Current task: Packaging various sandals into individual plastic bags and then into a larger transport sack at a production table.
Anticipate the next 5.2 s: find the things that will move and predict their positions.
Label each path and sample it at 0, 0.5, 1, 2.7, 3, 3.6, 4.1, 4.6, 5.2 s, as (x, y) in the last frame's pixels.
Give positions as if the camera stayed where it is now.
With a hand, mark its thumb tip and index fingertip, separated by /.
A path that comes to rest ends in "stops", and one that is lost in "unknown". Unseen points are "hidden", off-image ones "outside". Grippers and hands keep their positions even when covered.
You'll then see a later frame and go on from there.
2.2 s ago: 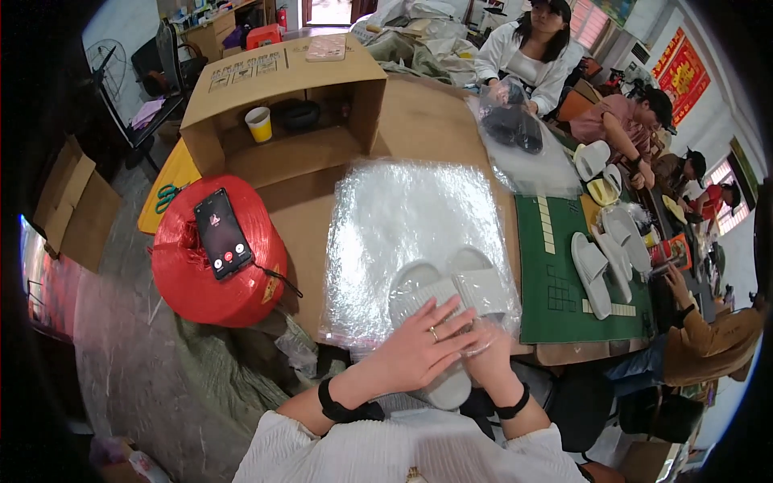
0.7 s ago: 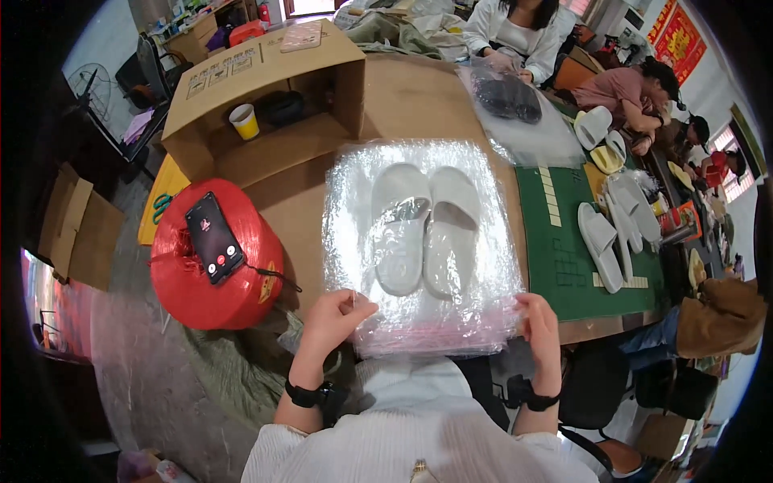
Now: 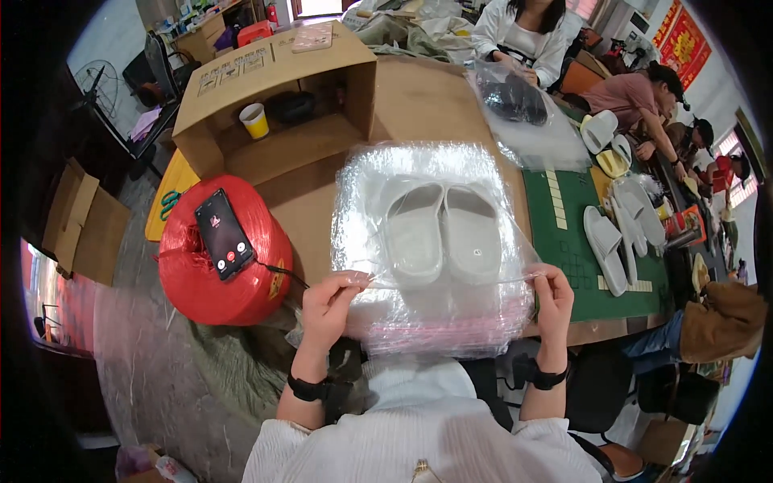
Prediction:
pair of light grey sandals: (442, 232) (428, 224) (428, 224) (494, 225) (494, 237) (258, 408) (267, 352) hidden hidden
clear plastic bag: (442, 235) (428, 231) (428, 231) (489, 218) (492, 231) (259, 401) (271, 352) hidden hidden
left hand: (353, 287)/(363, 283) (357, 298)/(354, 274) (410, 297)/(394, 254) (443, 308)/(435, 259) (451, 320)/(437, 275) (218, 445)/(215, 414) (241, 360)/(237, 353) (252, 325)/(247, 323) (306, 300)/(293, 288)
right hand: (535, 278)/(531, 276) (508, 294)/(518, 267) (444, 295)/(466, 255) (500, 305)/(510, 273) (480, 311)/(499, 288) (446, 308)/(443, 288) (444, 303)/(444, 275) (442, 307)/(447, 279) (435, 308)/(440, 280)

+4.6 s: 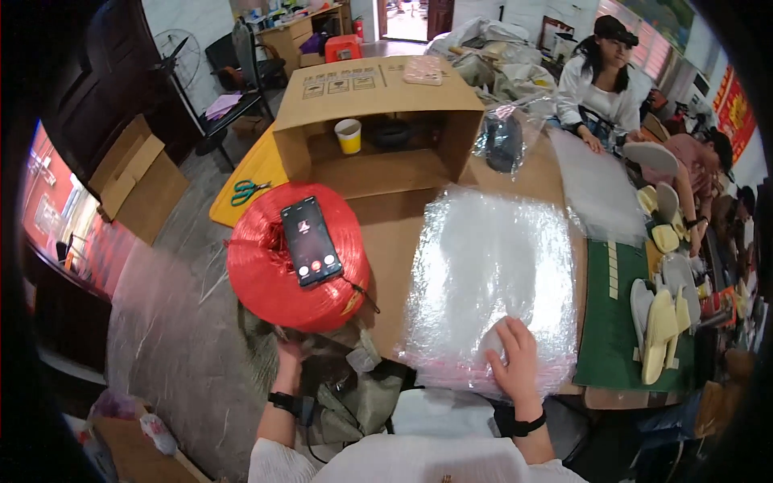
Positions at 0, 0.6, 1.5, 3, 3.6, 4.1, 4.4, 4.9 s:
pair of yellow sandals: (663, 332) (663, 332) (663, 332) (659, 298) (521, 288) (505, 298) (508, 292) (500, 290)
left hand: (293, 330)/(288, 326) (355, 318)/(344, 305) (432, 392)/(441, 366) (464, 333)/(468, 304) (466, 333)/(468, 304) stops
right hand: (491, 352)/(502, 327) (485, 352)/(496, 327) (484, 350)/(495, 326) (653, 306)/(653, 306) (493, 317)/(498, 299) (545, 299)/(560, 285) (532, 287)/(534, 277) (501, 292)/(507, 281)

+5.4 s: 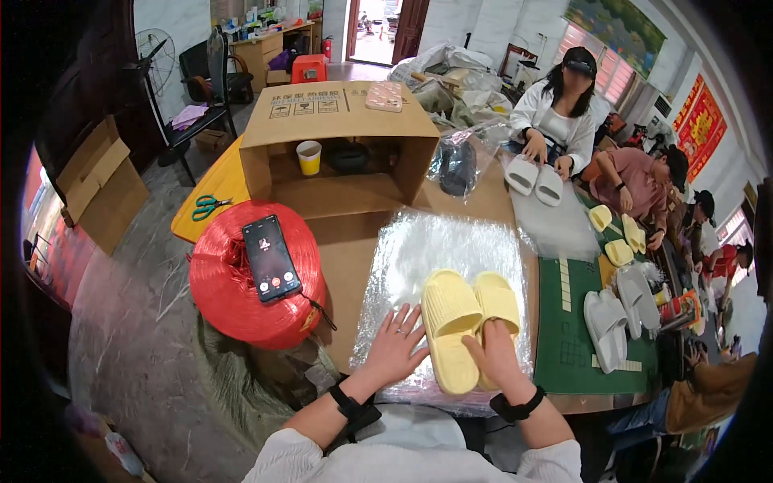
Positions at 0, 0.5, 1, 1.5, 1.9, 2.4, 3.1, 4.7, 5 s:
pair of yellow sandals: (471, 328) (470, 326) (473, 324) (525, 341) (497, 337) (490, 337) (548, 363) (483, 400) (495, 395)
left hand: (429, 349)/(428, 322) (427, 349)/(425, 325) (425, 348)/(425, 321) (426, 349)/(428, 322) (425, 350)/(428, 322) (429, 348)/(431, 319) (443, 364)/(439, 322) (454, 325)/(457, 315) (466, 352)/(479, 334)
right hand: (467, 339)/(484, 331) (465, 331)/(478, 333) (469, 326)/(479, 333) (527, 345)/(531, 358) (498, 349)/(505, 353) (490, 343)/(498, 351) (551, 375)/(550, 381) (486, 422)/(490, 404) (491, 408)/(498, 397)

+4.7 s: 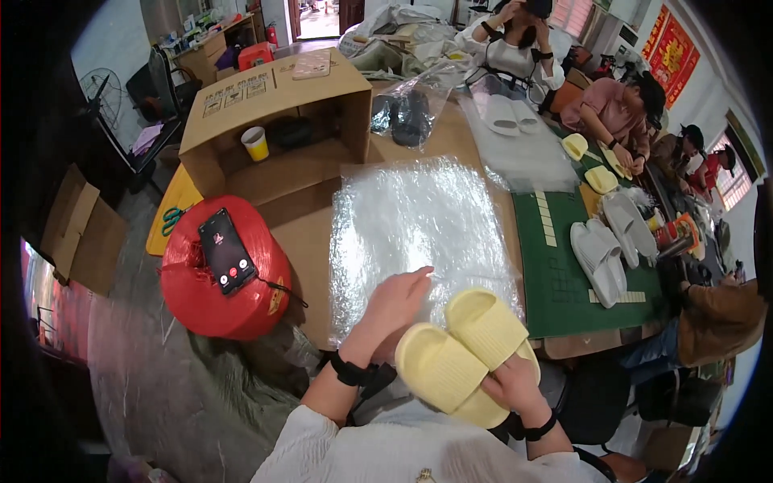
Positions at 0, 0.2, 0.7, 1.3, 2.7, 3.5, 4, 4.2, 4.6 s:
pair of yellow sandals: (469, 357) (480, 349) (460, 314) (431, 262) (424, 251) stops
left hand: (424, 281)/(427, 269) (441, 308)/(452, 286) (466, 345)/(481, 319) (462, 361)/(483, 337) (393, 309)/(394, 274) (388, 302)/(373, 267) (373, 318)/(370, 307) (363, 317)/(364, 302) (375, 315)/(371, 313)
right hand: (481, 378)/(482, 359) (483, 363)/(490, 350) (466, 331)/(475, 330) (430, 262)/(443, 266) outside (448, 346)/(446, 324) (490, 311)/(495, 299) (494, 311)/(493, 300) (484, 308)/(485, 297)

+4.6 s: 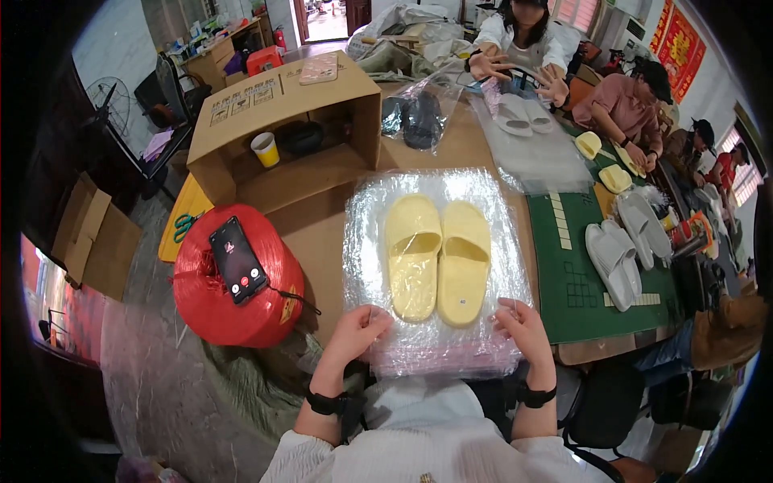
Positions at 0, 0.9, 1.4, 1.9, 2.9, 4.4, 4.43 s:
clear plastic bag: (437, 266) (442, 262) (445, 253) (442, 249) (435, 253) stops
left hand: (388, 320)/(385, 318) (390, 325)/(390, 301) (380, 309)/(390, 304) (379, 314)/(392, 310) (427, 313)/(432, 286) stops
right hand: (498, 313)/(500, 301) (500, 327)/(491, 300) (522, 293)/(512, 294) (511, 306)/(505, 290) (449, 304)/(457, 270) stops

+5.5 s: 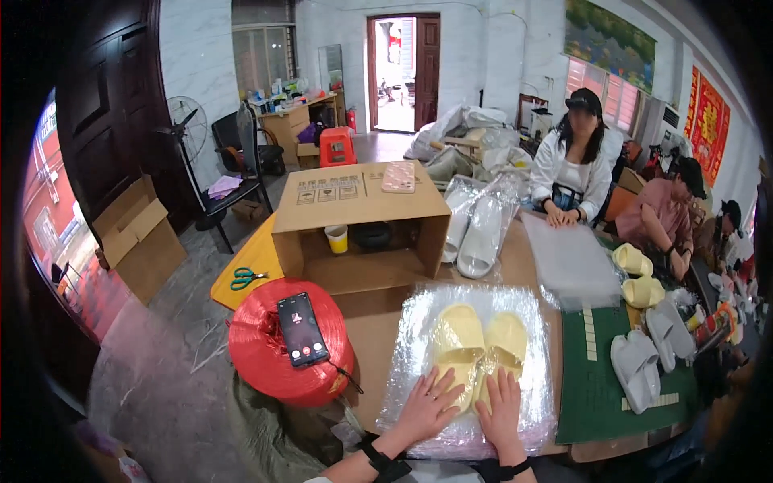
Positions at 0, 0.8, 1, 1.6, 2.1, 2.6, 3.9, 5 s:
pair of yellow sandals: (479, 357) (479, 357) (479, 357) (484, 352) (504, 355) (483, 379) (320, 421) hidden
clear plastic bag: (476, 357) (476, 357) (476, 357) (481, 354) (506, 352) (487, 371) (323, 421) hidden
left hand: (457, 406)/(462, 383) (453, 401)/(460, 380) (450, 402)/(456, 380) (442, 397)/(419, 366) (453, 408)/(455, 388) (440, 444)/(441, 418) (338, 436)/(337, 434) (463, 410)/(464, 381)
right hand: (476, 403)/(489, 377) (516, 408)/(501, 407) (514, 405)/(501, 400) (497, 407)/(493, 397) (515, 422)/(526, 402) (469, 436)/(477, 417) (492, 412)/(496, 396) (480, 414)/(485, 398)

